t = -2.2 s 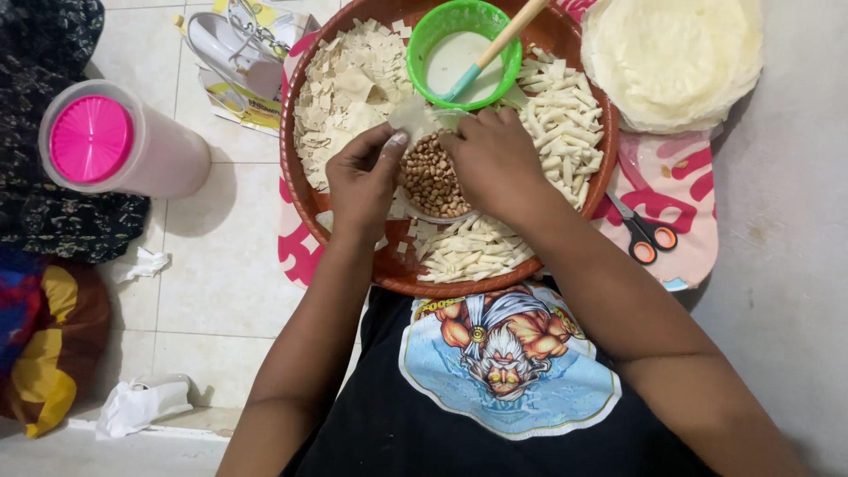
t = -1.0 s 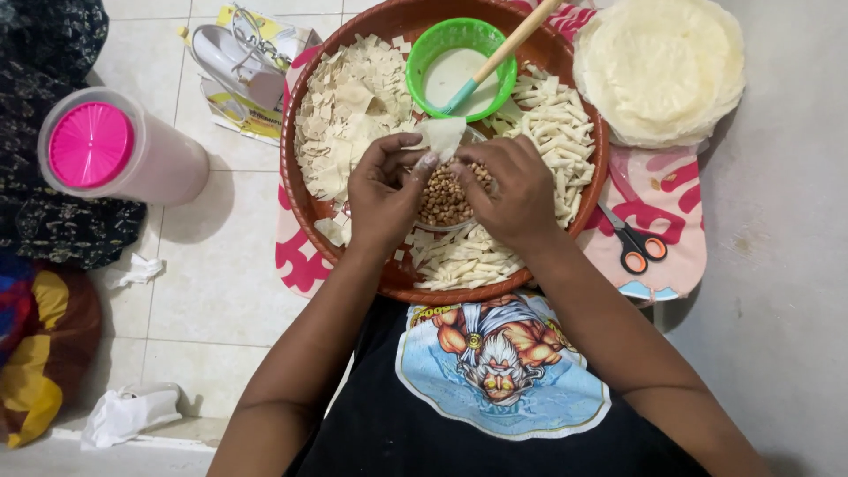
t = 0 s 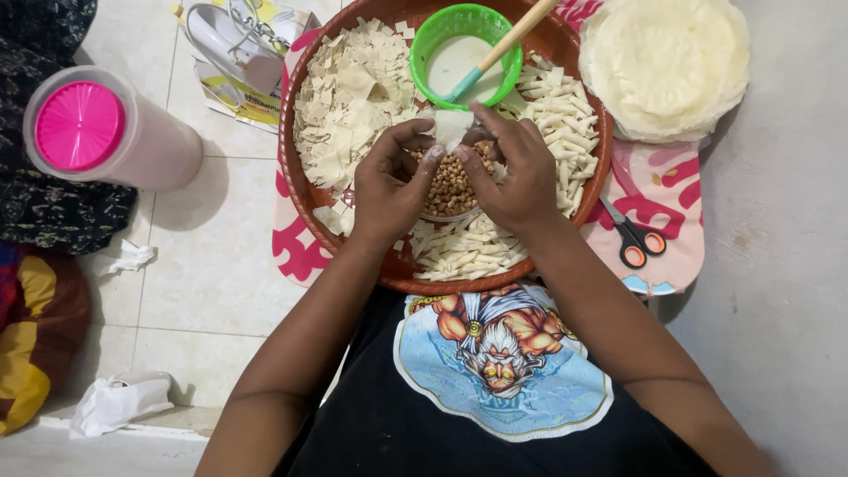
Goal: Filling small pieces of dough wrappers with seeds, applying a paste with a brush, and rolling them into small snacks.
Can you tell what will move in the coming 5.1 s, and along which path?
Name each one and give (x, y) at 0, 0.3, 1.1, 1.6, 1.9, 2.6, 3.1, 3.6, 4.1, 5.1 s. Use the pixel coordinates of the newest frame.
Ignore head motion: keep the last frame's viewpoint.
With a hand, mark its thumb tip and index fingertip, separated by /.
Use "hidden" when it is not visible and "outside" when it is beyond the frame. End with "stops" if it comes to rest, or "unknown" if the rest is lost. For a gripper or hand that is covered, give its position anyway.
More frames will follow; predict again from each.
small dough wrapper piece: (450, 127) (447, 139) (412, 116) (403, 113) (402, 112) (412, 113) (407, 111) (417, 113) (423, 116) (415, 124)
left hand: (438, 152)/(428, 128) (433, 148)/(427, 133) (393, 132)/(390, 125) (384, 127)/(382, 124) (384, 126)/(382, 124) (397, 128)/(395, 124) (391, 127)/(389, 123) (400, 135)/(398, 129) (414, 150)/(411, 133) (416, 148)/(401, 133)
right hand: (460, 143)/(472, 110) (462, 150)/(463, 139) (447, 165)/(441, 154) (431, 172)/(430, 162) (430, 186)/(426, 170) (424, 199)/(432, 176) (424, 162)/(422, 151) (432, 143)/(418, 135) (433, 138)/(432, 125) (436, 136)/(423, 129)

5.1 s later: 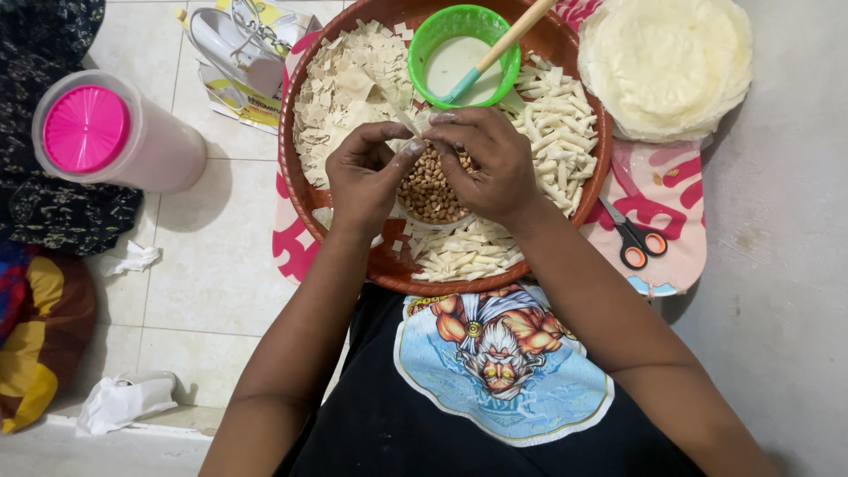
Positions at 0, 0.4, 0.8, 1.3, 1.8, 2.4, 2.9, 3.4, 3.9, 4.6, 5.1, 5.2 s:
brush with wooden handle and teal head: (500, 48) (500, 48) (500, 48) (500, 48) (500, 48) (500, 48) (496, 48) (491, 44) (510, 35) (528, 50) stops
small dough wrapper piece: (416, 125) (427, 116) (426, 125) (430, 125) (422, 130) (425, 130) (415, 104) (427, 51) (437, 49) (435, 53) (432, 70) (430, 71)
left hand: (417, 148)/(402, 133) (414, 145)/(395, 114) (412, 154)/(396, 116) (414, 146)/(395, 122) (423, 148)/(399, 129) (421, 151)/(399, 132) (407, 121)/(402, 102) (420, 70)/(413, 51) (429, 68)/(421, 50) (419, 75)/(419, 56) (420, 94)/(423, 72) (417, 96)/(420, 77)
right hand: (437, 135)/(424, 128) (440, 138)/(427, 132) (450, 131)/(448, 77) (428, 146)/(426, 130) (432, 146)/(427, 134) (442, 131)/(438, 124) (516, 16)/outside outside outside (548, 20)/outside (473, 106)/(433, 57) (474, 111)/(438, 56)

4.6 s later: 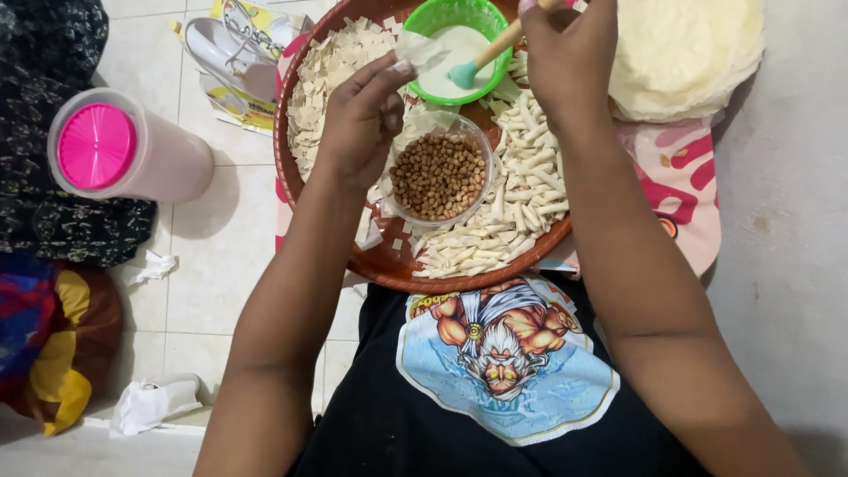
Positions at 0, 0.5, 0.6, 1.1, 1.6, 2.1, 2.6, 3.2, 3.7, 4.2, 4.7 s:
small dough wrapper piece: (416, 52) (414, 69) (412, 69) (414, 74) (435, 91) (436, 90) (436, 102) stops
left hand: (400, 75)/(402, 55) (403, 94)/(407, 71) (400, 96)/(404, 76) (404, 101)/(409, 76) (425, 116)/(428, 95) (426, 115)/(422, 94) (432, 119)/(412, 108) (427, 116)/(422, 103) (429, 118)/(424, 101) (427, 119)/(407, 97) (429, 124)/(403, 110)
right hand: (529, 9)/outside (460, 102)/(413, 56) (461, 107)/(417, 54) (463, 116)/(418, 63) (444, 96)/(448, 96) (445, 105)/(442, 94) (444, 112)/(435, 104) (447, 111)/(435, 95) (446, 112)/(437, 96) (445, 115)/(434, 102) (446, 119)/(436, 108)

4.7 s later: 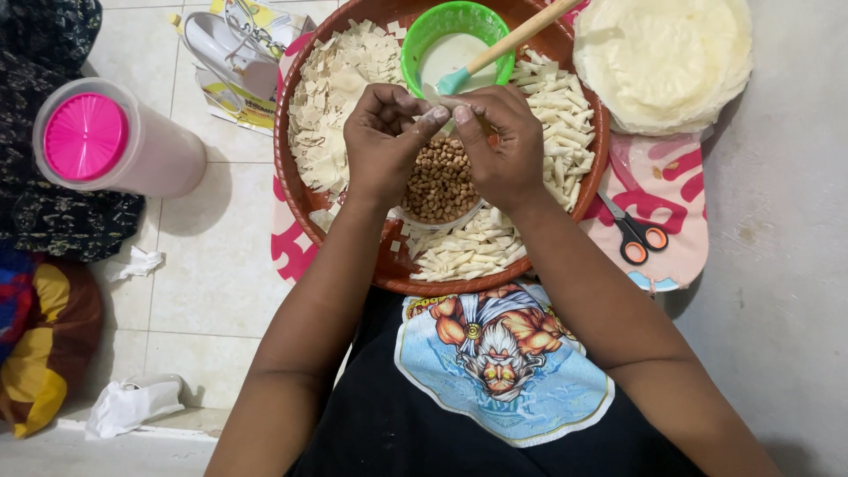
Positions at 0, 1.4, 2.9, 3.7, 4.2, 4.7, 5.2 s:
small dough wrapper piece: (443, 102) (445, 108) (436, 129) (446, 112) (447, 118) (450, 129) (438, 120)
left hand: (437, 120)/(411, 105) (441, 122)/(413, 96) (458, 139)/(415, 118) (429, 105)/(400, 80) (433, 114)/(389, 74) (443, 138)/(406, 123) (438, 135)/(387, 100)
right hand: (457, 115)/(447, 104) (464, 119)/(447, 103) (466, 149)/(442, 136) (477, 124)/(453, 88) (473, 117)/(462, 87) (468, 126)/(465, 97) (441, 129)/(454, 108)

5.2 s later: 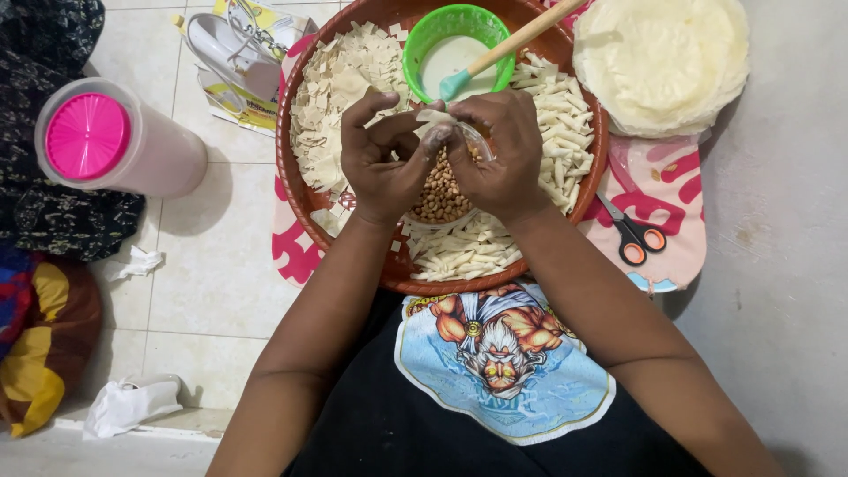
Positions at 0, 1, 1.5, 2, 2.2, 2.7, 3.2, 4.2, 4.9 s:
small dough wrapper piece: (439, 119) (561, 148) (548, 154) hidden hidden hidden hidden hidden hidden
small dough wrapper piece: hidden (345, 229) (352, 224) (373, 218) (383, 208) (403, 179) (406, 132) (428, 124) (434, 126)
left hand: (438, 134)/(387, 99) (338, 207)/(323, 183) (334, 223)/(327, 224) (366, 233)/(371, 178) (374, 217)/(383, 170) (395, 197)/(402, 161) (394, 149)/(391, 142) (421, 155)/(424, 140) (424, 152)/(428, 141)
right hand: (441, 128)/(454, 107) (563, 150)/(560, 139) (531, 146)/(530, 132) (393, 219)/(368, 171) (385, 203)/(385, 191) (415, 171)/(405, 145) (451, 180)/(448, 170) (438, 140)/(430, 128) (446, 159)/(428, 139)

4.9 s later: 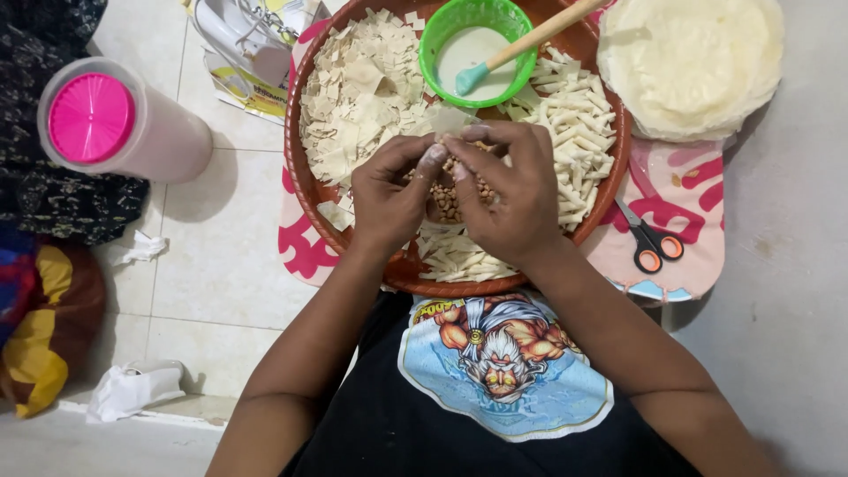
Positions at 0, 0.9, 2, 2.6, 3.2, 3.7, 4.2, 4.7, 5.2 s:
small dough wrapper piece: (449, 126) (449, 131) (477, 68) (482, 60) (455, 56) (443, 55) (427, 40) (430, 25) (434, 24)
left hand: (437, 151)/(441, 139) (437, 154)/(432, 150) (466, 87)/(460, 89) (474, 88)/(469, 73) (452, 78)/(421, 36) (441, 72)/(412, 43) (416, 54)/(391, 25) (427, 38)/(396, 6) (430, 38)/(403, 15)
right hand: (460, 160)/(442, 140) (450, 157)/(448, 140) (492, 91)/(479, 70) (495, 84)/(481, 69) (486, 113)/(540, 52) (479, 106)/(444, 63) (552, 56)/outside (473, 83)/(451, 63) (562, 15)/outside

